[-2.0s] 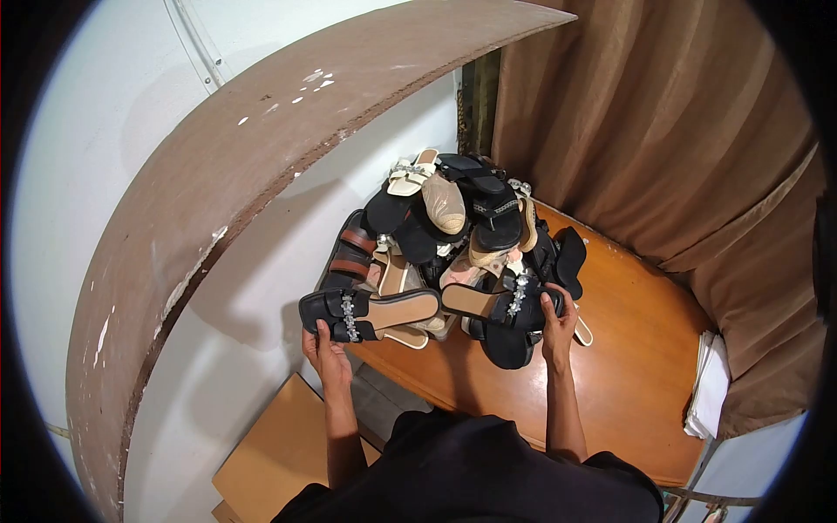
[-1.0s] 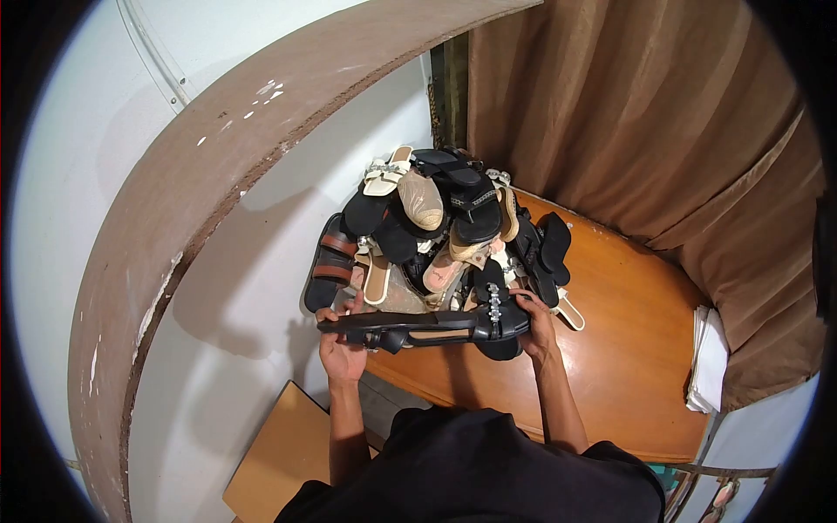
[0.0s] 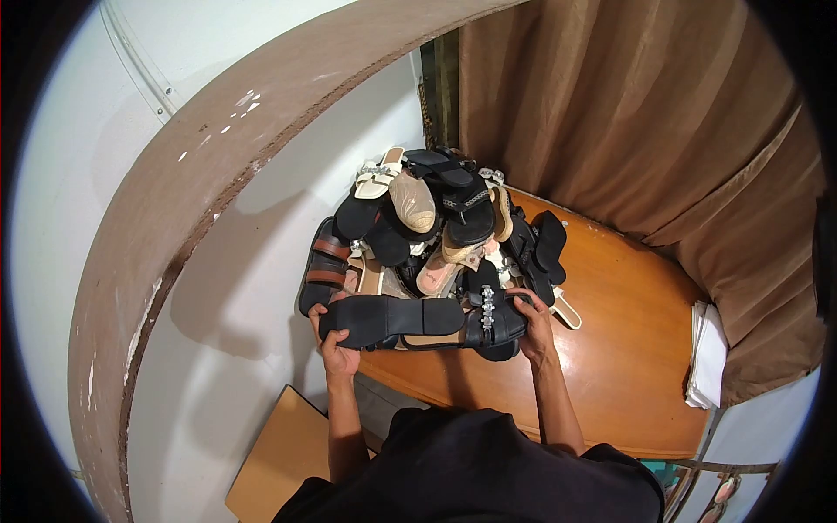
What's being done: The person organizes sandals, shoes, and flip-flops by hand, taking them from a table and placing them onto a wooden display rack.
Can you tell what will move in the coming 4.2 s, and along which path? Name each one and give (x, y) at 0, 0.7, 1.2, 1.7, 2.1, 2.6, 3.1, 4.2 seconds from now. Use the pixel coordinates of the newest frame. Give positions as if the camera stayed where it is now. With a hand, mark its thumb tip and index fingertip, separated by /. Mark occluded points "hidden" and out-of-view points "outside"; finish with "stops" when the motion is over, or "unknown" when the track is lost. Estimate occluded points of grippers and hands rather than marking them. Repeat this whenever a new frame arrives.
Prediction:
black slide sandal with rhinestone strap: (391, 318) (414, 324) (430, 321) (446, 319) (441, 300) (445, 313) (438, 317) (455, 318)
black slide sandal with rhinestone strap: (468, 328) (474, 325) (480, 337) (504, 318) (519, 303) (518, 317) (519, 328) (522, 321)
left hand: (345, 333)/(326, 307) (386, 341)/(367, 314) (407, 325)/(393, 309) (405, 308)/(408, 304) (395, 306)/(402, 303) (405, 317)/(387, 309) (404, 319)/(383, 306) (423, 310)/(417, 306)
right hand: (515, 299)/(509, 292) (514, 297)/(507, 291) (526, 305)/(518, 301) (534, 302)/(553, 286) (554, 294)/(573, 292) (552, 307)/(567, 296) (561, 315)/(572, 298) (548, 315)/(570, 309)

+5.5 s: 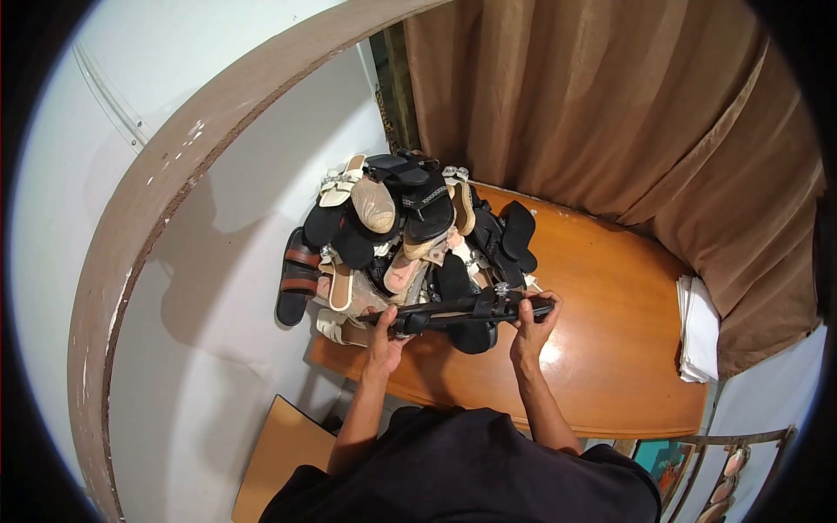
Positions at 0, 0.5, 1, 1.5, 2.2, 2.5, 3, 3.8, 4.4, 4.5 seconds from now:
black slide sandal with rhinestone strap: (426, 311) (430, 303) (436, 299) (430, 303) (435, 310) (435, 310) (442, 309) (497, 310) (562, 297) (571, 307)
black slide sandal with rhinestone strap: (492, 311) (507, 307) (525, 308) (521, 311) (510, 322) (515, 312) (511, 309) (540, 308) (565, 345) (577, 360)
left hand: (390, 309)/(384, 306) (394, 296)/(398, 293) (399, 300)/(385, 293) (391, 307)/(372, 296) (407, 323)/(393, 300) (401, 319)/(391, 300) (414, 320)/(399, 302) (449, 294)/(463, 290) (535, 279)/(543, 273) (544, 285)/(571, 281)
right hand: (524, 300)/(542, 294) (543, 297)/(560, 298) (550, 304)/(575, 293) (559, 309)/(575, 281) (553, 320)/(557, 281) (554, 304)/(567, 276) (541, 312)/(563, 284) (569, 305)/(572, 302) (578, 364)/(568, 354) (588, 376)/(581, 364)

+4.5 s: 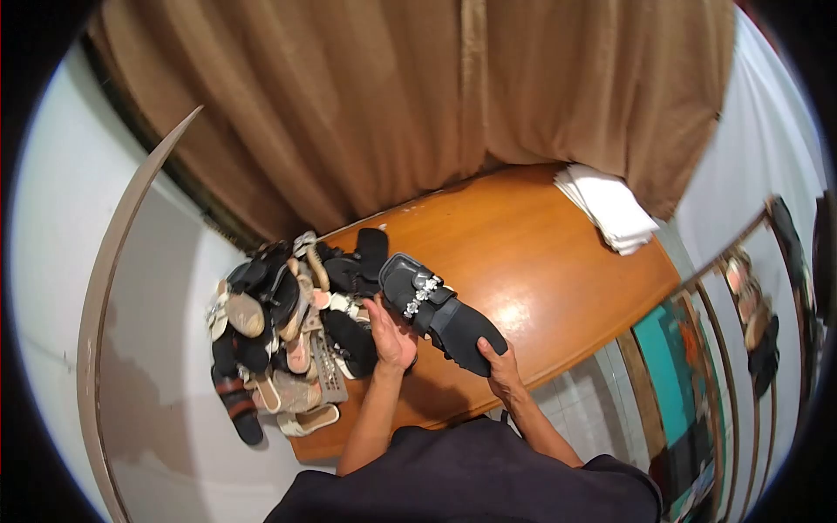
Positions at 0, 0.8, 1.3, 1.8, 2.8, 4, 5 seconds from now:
black slide sandal with rhinestone strap: (420, 294) (641, 401) (698, 483) (734, 478) (791, 397) stops
black slide sandal with rhinestone strap: (462, 332) (604, 442) (663, 501) (709, 492) (781, 408) stops
left hand: (361, 301)/(394, 277) (585, 438)/(595, 392) (647, 497)/(668, 463) (689, 493)/(705, 466) (764, 415)/(773, 403) (762, 412)/(767, 404) (720, 413)/(713, 403)
right hand: (479, 339)/(473, 331) (589, 457)/(596, 438) (638, 510)/(660, 495) (684, 502)/(699, 492) (767, 418)/(773, 413) (764, 413)/(762, 416) (728, 417)/(729, 402)

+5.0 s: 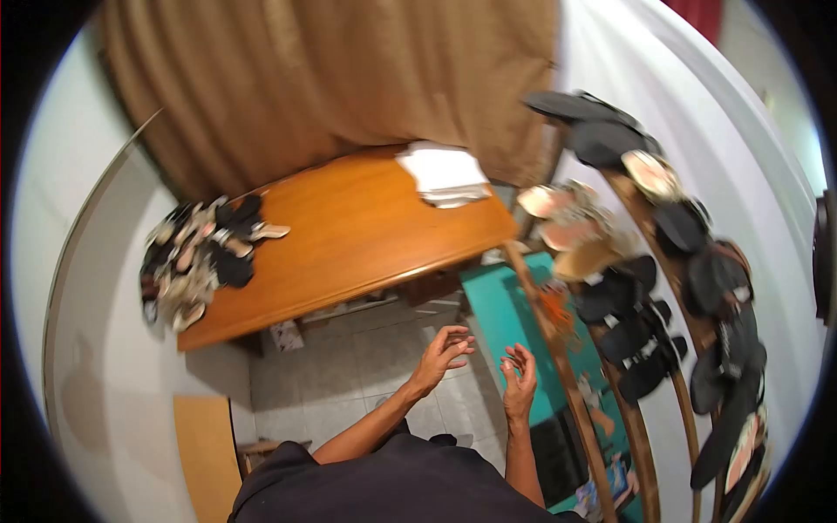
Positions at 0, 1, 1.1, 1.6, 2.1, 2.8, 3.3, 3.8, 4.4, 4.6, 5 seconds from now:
black slide sandal with jeweled strap and tan insole: hidden (175, 214) (175, 214) (175, 214) (175, 214) (176, 213) (165, 207) (160, 229) stops
black slide sandal with jeweled strap and tan insole: hidden hidden hidden hidden (186, 203) (186, 203) (186, 203) (186, 203) (191, 200) (192, 202) (176, 186)
left hand: (462, 341)/(465, 331) (179, 334)/(184, 329) (174, 328)/(180, 324) (171, 273)/(176, 273) (166, 247)/(170, 247) (155, 230)/(158, 229) (151, 222)/(156, 222) (153, 219)/(152, 216) (158, 213)/(160, 211) stops
right hand: (506, 362)/(516, 345) (214, 298)/(217, 288) (207, 292)/(210, 283) (196, 244)/(200, 238) (187, 227)/(191, 222) (174, 217)/(176, 204) (165, 196)/(166, 204) (167, 202)/(173, 207) (179, 206)/(180, 203) (180, 208)/(181, 209) (177, 184)/(175, 180)

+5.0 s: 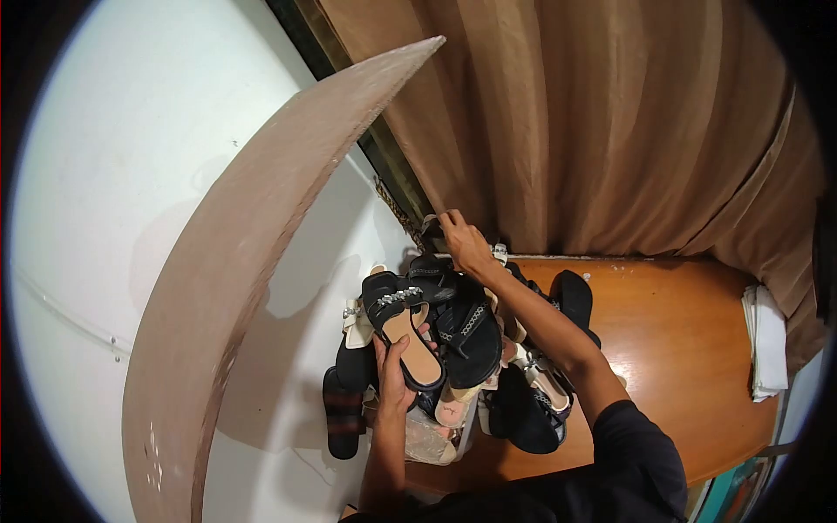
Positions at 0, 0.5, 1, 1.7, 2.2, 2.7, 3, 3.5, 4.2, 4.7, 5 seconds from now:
black slide sandal with jeweled strap and tan insole: (403, 329) (439, 396) (496, 433) (555, 454) (563, 445) (550, 430) (552, 429) (549, 427) (556, 426) (552, 419) (544, 420)
black slide sandal with jeweled strap and tan insole: (442, 234) (529, 328) (565, 424) (595, 448) (611, 453) (650, 440) (634, 482) (620, 482) (614, 480) (608, 485) (609, 485)
left hand: (407, 338)/(398, 315) (434, 418)/(436, 398) (483, 462)/(508, 445) (589, 490)/(569, 456) (588, 484)/(568, 451) (547, 450)/(568, 432) (549, 446)/(574, 430) (547, 461)/(582, 436) (555, 458)/(587, 437) (537, 471)/(577, 442) (524, 468)/(567, 433)
right hand: (450, 234)/(445, 222) (564, 365)/(575, 346) (571, 480)/(573, 451) (615, 474)/(611, 446) (647, 425)/(639, 415) (682, 451)/(691, 443) (666, 493)/(675, 486) (646, 507)/(655, 507) (635, 501)/(641, 501) (640, 497)/(649, 504) (641, 500)/(649, 507)

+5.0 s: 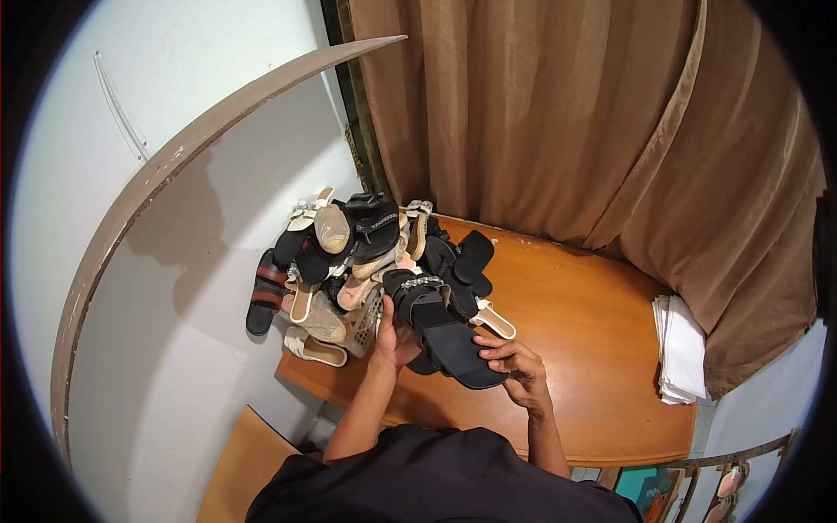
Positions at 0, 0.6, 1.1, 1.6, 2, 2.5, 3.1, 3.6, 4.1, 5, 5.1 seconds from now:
black slide sandal with jeweled strap and tan insole: (416, 298) (400, 303) (415, 308) (413, 311) (433, 316) (505, 311) (578, 434) outside hidden hidden hidden
black slide sandal with jeweled strap and tan insole: (456, 345) (455, 345) (460, 346) (457, 358) (462, 373) (493, 373) (522, 468) outside outside hidden hidden
left hand: (382, 297)/(425, 293) (390, 316)/(407, 295) (409, 327)/(427, 291) (396, 330)/(421, 294) (412, 327)/(440, 308) (477, 356)/(475, 329) (511, 461)/(538, 433) outside outside unknown
right hand: (488, 370)/(493, 370) (484, 378)/(480, 357) (464, 382)/(475, 338) (478, 376)/(481, 327) (473, 385)/(473, 339) (502, 380)/(521, 349) (524, 484)/(561, 469) outside unknown

